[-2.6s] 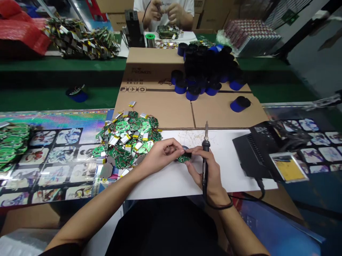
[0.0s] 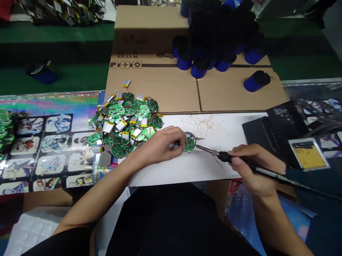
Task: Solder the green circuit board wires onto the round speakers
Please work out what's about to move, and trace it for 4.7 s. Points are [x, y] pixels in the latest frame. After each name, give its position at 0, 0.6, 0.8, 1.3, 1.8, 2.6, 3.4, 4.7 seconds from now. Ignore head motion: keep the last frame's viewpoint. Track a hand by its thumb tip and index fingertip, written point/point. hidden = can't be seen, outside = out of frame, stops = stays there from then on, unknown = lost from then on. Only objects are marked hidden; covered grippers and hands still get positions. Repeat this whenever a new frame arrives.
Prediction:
black soldering iron: [238, 161] [226, 161] [225, 160] [225, 159] [225, 159] [225, 159] [217, 152] [247, 164]
left hand: [181, 146]/[183, 149] [182, 145]/[183, 149] [182, 145]/[183, 148] [182, 145]/[183, 149] [183, 145]/[184, 148] [182, 145]/[184, 149] [182, 145]/[183, 149] [191, 147]/[190, 148]
right hand: [228, 156]/[230, 155] [216, 158]/[217, 156] [216, 157]/[217, 156] [216, 155]/[216, 154] [217, 155]/[217, 155] [217, 156]/[216, 156] [193, 157]/[200, 147] [251, 168]/[248, 158]

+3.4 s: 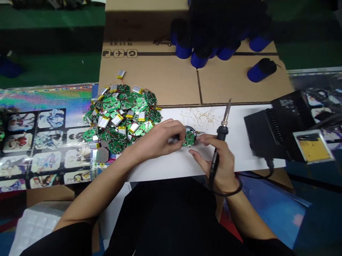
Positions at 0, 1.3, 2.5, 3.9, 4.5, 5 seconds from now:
black soldering iron: [219, 146] [250, 158] [228, 171] [239, 175] [247, 157] [231, 151]
left hand: [182, 140]/[183, 144] [191, 141]/[190, 143] [191, 142]/[190, 142] [191, 142]/[191, 143] [190, 142]/[189, 143] [188, 145]/[187, 143]
right hand: [193, 151]/[201, 141] [255, 162]/[251, 152] [222, 171]/[220, 163] [234, 173]/[233, 165] [242, 156]/[245, 150] [226, 150]/[225, 144]

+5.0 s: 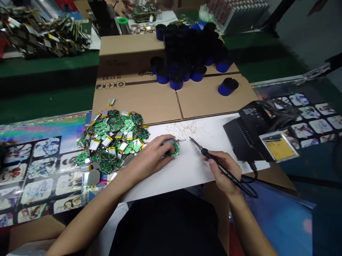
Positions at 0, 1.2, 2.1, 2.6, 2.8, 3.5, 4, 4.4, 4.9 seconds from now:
black soldering iron: [213, 159] [213, 152] [208, 151] [163, 146] [176, 143] [202, 151] [206, 152] [215, 152] [214, 155]
round blue and black speaker: [174, 147] [88, 71] [15, 107] stops
green circuit board with battery: [175, 148] [86, 68] [9, 101] stops
round blue and black speaker: [176, 79] [176, 79] [143, 140] [158, 182] [156, 175] [159, 172] stops
green circuit board with battery: hidden hidden hidden [139, 138] [150, 140] [173, 146] [181, 155] [191, 153] [191, 155]
left hand: [173, 158]/[172, 155] [99, 73]/[93, 68] [144, 155]/[136, 144] [159, 193]/[161, 189] [159, 186]/[161, 180] [176, 142]/[172, 135] [155, 166]/[165, 155] unknown
right hand: [208, 158]/[208, 153] [207, 156]/[208, 144] [189, 156]/[194, 148] [157, 151]/[150, 146] [166, 147]/[162, 143] [177, 159]/[187, 148] [181, 164]/[191, 152] [190, 161]/[204, 151] [190, 164]/[205, 155]

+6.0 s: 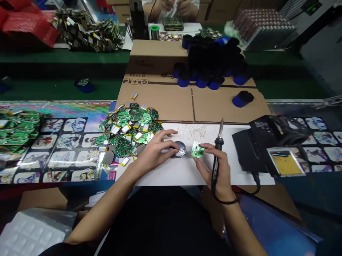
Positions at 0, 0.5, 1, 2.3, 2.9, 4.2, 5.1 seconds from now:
black soldering iron: [217, 156] [190, 156] [198, 145] [217, 154] [219, 165] [211, 166] [205, 160]
green circuit board with battery: [198, 151] [176, 157] [178, 155] stops
left hand: [178, 150]/[179, 149] [177, 146]/[172, 147] [178, 149]/[176, 151] [175, 156]/[176, 158] stops
right hand: [196, 159]/[204, 151] [178, 163]/[177, 156] [181, 149]/[186, 143] [213, 156]/[205, 148] [212, 161]/[212, 159] [203, 162]/[203, 163] [192, 164]/[191, 155]

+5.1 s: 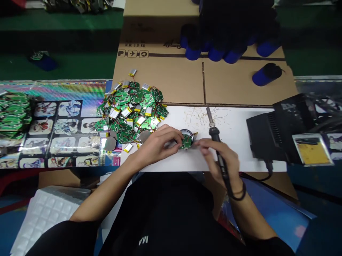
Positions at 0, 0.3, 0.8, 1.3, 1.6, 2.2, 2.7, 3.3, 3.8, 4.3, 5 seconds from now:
black soldering iron: [219, 148] [210, 144] [211, 141] [215, 146] [208, 144] [231, 152] [230, 169] [228, 166] [228, 166] [239, 163] [242, 151]
green circuit board with battery: [186, 142] [187, 140] [188, 139] [191, 137] stops
left hand: [181, 144]/[181, 146] [182, 144]/[182, 144] [186, 144]/[187, 143] [190, 142]/[186, 141] [188, 144]/[187, 142] [188, 142]/[187, 143] [188, 140]/[187, 142] [189, 141]/[188, 142] stops
right hand: [202, 151]/[201, 142] [190, 148]/[193, 139] [195, 144]/[195, 138] [197, 145]/[200, 139] [191, 144]/[194, 140] [224, 157]/[228, 142] [220, 165]/[223, 161] [218, 163]/[220, 160] [219, 162]/[221, 159] [229, 158]/[233, 156] [232, 148]/[240, 141]

